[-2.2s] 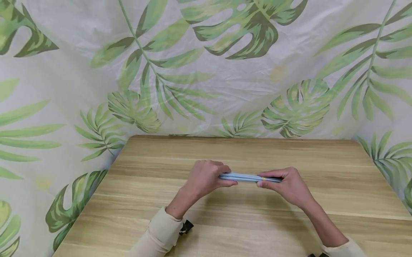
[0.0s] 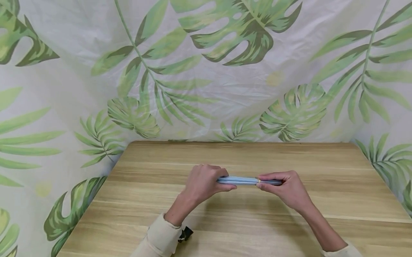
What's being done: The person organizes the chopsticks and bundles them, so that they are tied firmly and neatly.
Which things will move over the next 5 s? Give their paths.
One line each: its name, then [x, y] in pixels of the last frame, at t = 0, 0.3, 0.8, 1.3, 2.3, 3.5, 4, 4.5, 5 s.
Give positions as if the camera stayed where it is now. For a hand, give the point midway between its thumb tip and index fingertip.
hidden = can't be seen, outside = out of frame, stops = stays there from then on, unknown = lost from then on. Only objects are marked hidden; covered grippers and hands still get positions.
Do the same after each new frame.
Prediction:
yellow rubber band: [259, 181] [256, 185] [259, 183] [260, 184] [256, 182] [254, 185] [253, 188] [251, 185] [249, 189]
right hand: [248, 182] [245, 185] [249, 182] [253, 184] [250, 183] [248, 186] [241, 187] [246, 187] [239, 189]

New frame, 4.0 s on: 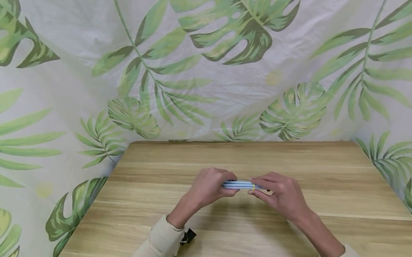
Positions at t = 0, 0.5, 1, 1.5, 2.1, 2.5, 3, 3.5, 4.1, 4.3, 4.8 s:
yellow rubber band: [254, 186] [252, 183] [250, 187] [250, 186] [249, 188] [247, 186] [243, 183] [242, 182] [241, 183] [242, 184] [240, 188]
left hand: [228, 185] [226, 184] [227, 186] [227, 185] [228, 186] [228, 185] [224, 183] [222, 183] [214, 182] [214, 184] [213, 186]
right hand: [242, 186] [246, 186] [240, 188] [244, 188] [241, 188] [242, 186] [253, 184] [256, 184] [255, 185] [255, 186] [254, 188]

